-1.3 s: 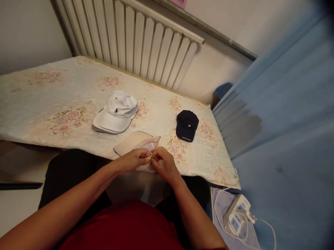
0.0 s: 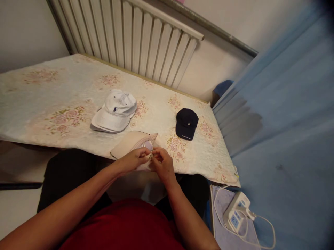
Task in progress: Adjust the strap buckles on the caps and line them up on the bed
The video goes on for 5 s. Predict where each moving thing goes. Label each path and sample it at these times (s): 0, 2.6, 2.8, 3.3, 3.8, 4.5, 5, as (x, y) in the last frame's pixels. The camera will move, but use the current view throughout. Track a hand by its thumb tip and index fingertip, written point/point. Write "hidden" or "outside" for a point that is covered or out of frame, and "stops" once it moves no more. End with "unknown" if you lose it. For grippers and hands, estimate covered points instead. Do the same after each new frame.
right hand: (153, 158)/(152, 154) (151, 161)/(149, 161) (152, 162)/(150, 161) (151, 162)/(149, 161) (150, 164)/(150, 161) (151, 164)/(147, 160) (152, 164)/(144, 162)

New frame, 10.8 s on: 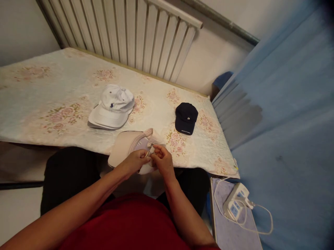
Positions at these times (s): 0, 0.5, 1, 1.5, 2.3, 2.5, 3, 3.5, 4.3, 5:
beige baseball cap: (137, 149) (136, 149) (138, 145) (142, 147) (164, 115) (158, 120) (153, 118) (152, 119) (150, 119) (151, 122)
left hand: (153, 158)/(149, 159) (154, 160)/(152, 161) (157, 154)/(154, 157) (155, 141)/(154, 149) (151, 112)/(154, 105) (146, 122)/(148, 113) (133, 124)/(138, 114) (129, 120)/(139, 114) (124, 119)/(137, 115) (123, 119)/(135, 115)
right hand: (151, 155)/(153, 146) (153, 154)/(153, 146) (161, 150)/(159, 147) (155, 155)/(158, 155) (161, 153)/(161, 148) (167, 140)/(161, 134) (172, 133)/(170, 130) (173, 129)/(168, 124) (182, 130)/(170, 122) (180, 130)/(167, 122)

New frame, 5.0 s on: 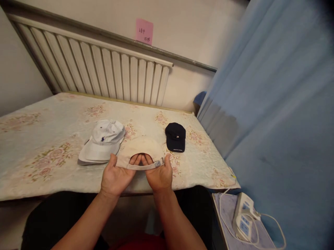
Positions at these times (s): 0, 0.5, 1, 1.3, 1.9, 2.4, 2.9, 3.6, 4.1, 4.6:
beige baseball cap: (141, 150) (140, 150) (139, 150) (139, 150) (142, 152) (148, 152) (155, 156) (152, 158) (149, 161) (147, 159)
left hand: (114, 153)/(126, 146) (116, 153)/(126, 146) (115, 153)/(127, 146) (119, 155)/(129, 148) (120, 156)/(130, 149) (125, 152)/(134, 144) (142, 155)/(150, 148) (133, 153)/(139, 145) (144, 158)/(148, 150) (133, 157)/(132, 146)
right hand: (169, 153)/(155, 148) (161, 156)/(156, 151) (161, 154)/(153, 149) (160, 154)/(153, 149) (160, 156)/(155, 154) (176, 156)/(168, 153) (150, 166)/(152, 157) (162, 165)/(159, 160) (156, 165)/(160, 156) unknown

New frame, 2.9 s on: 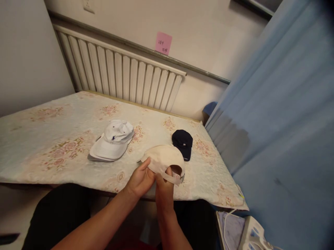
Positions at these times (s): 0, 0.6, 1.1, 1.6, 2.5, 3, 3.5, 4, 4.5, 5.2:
beige baseball cap: (162, 160) (160, 162) (156, 165) (154, 163) (154, 166) (156, 178) (154, 178) (156, 184) (159, 186) (160, 187)
left hand: (150, 158)/(158, 152) (141, 155)/(148, 148) (151, 162)/(155, 154) (141, 159)/(141, 148) (115, 162)/(143, 150) (136, 162)/(152, 164) (140, 164)/(154, 170) (142, 170)/(153, 174) (145, 174)/(156, 177) (148, 174)/(158, 174)
right hand: (157, 171)/(159, 162) (169, 171)/(166, 165) (163, 171)/(167, 162) unknown

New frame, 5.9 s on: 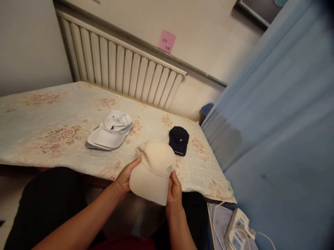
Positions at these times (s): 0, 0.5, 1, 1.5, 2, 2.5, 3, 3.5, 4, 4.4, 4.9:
beige baseball cap: (153, 170) (152, 167) (153, 156) (150, 156) (149, 157) (148, 158) (149, 155) (154, 161) (159, 161) (156, 160) (162, 161)
left hand: (144, 159)/(154, 163) (148, 157)/(154, 158) (149, 149)/(152, 148) (150, 152)/(152, 153) (144, 148)/(150, 149) (143, 149)/(149, 147) (147, 151)/(151, 146) (155, 159)/(161, 155) (149, 154)/(153, 149) (153, 158)/(158, 152) (147, 153)/(152, 147)
right hand: (172, 169)/(166, 166) (167, 170)/(161, 167) (177, 176)/(163, 166) (159, 175)/(159, 166) (159, 177)/(157, 169) (161, 178)/(161, 170) (166, 174)/(163, 166) (158, 169)/(162, 162) (164, 167)/(171, 160) (166, 165)/(170, 158) (168, 164)/(172, 155)

